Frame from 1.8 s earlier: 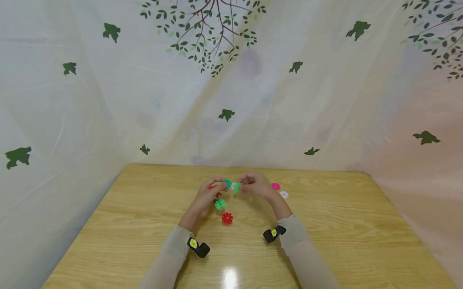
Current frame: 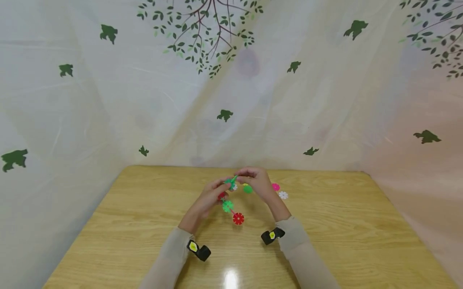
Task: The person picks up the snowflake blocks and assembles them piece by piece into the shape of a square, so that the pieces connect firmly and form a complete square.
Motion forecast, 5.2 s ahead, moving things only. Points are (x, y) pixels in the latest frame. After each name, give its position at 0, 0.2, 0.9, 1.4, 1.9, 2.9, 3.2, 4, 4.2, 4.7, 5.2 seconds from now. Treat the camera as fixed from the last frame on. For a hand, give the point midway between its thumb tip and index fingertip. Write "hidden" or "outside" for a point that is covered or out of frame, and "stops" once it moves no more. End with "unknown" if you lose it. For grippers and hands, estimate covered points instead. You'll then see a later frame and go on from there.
green snowflake block: (247, 189) (247, 189) (247, 189) (247, 189) (247, 188) (241, 177) (238, 177) (236, 180) stops
right hand: (236, 176) (236, 176) (235, 177) (248, 180) (250, 190) (243, 175) (240, 174) (237, 175) stops

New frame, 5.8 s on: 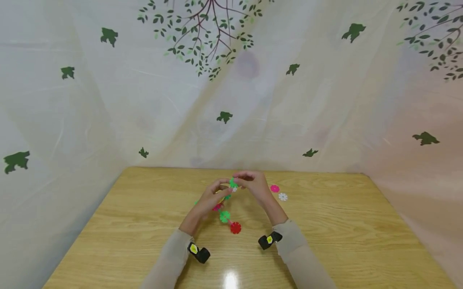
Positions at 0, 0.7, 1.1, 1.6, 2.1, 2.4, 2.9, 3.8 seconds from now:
multicolored snowflake block assembly: (224, 216) (226, 214) (228, 214) (229, 213) (230, 214) (232, 214) stops
white snowflake block: (283, 196) (283, 196) (283, 196) (281, 196) (271, 196) (250, 186) (235, 184) (234, 187)
right hand: (235, 177) (250, 165) (269, 178) (283, 195) (272, 195) (251, 184) (238, 185) (238, 187)

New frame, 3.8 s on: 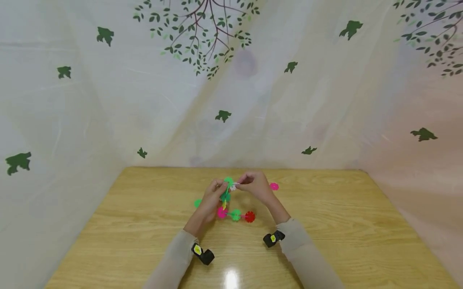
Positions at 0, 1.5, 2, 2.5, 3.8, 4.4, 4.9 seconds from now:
pink snowflake block: (274, 186) (274, 186) (274, 186) (274, 186) (238, 183) stops
right hand: (238, 185) (238, 186) (267, 180) (275, 188) (239, 180) stops

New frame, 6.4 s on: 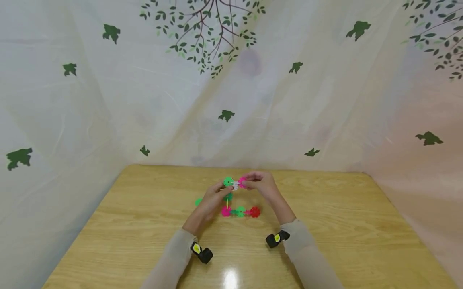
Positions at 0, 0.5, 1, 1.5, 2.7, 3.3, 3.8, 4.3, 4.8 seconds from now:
green snowflake block: (229, 182) (226, 185) (222, 186) (218, 188) (217, 188) (218, 187) (219, 184) (217, 181) (216, 182)
pink snowflake block: (242, 182) (240, 183) (236, 186) (233, 187) (232, 186) (233, 188) (233, 185) stops
green snowflake block: (265, 181) (265, 181) (265, 181) (265, 181) (265, 181) (263, 181) (253, 182) (242, 180) (239, 181)
right hand: (243, 179) (241, 180) (237, 182) (236, 183) (265, 171) (264, 182) (255, 180) (245, 179) (242, 181)

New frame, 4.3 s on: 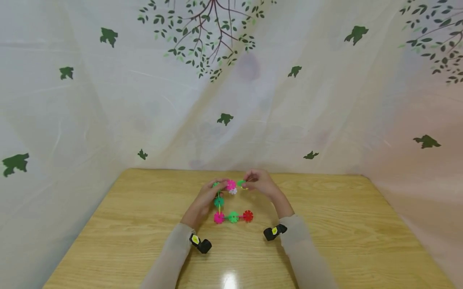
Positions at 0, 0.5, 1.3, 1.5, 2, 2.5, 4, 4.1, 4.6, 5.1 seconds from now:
green snowflake block: (241, 183) (238, 184) (237, 183) (238, 183) (237, 183) (236, 185) (233, 183) stops
right hand: (244, 183) (241, 184) (240, 184) (240, 183) (239, 183) (237, 185) (235, 180) (236, 181) (245, 173) (246, 182)

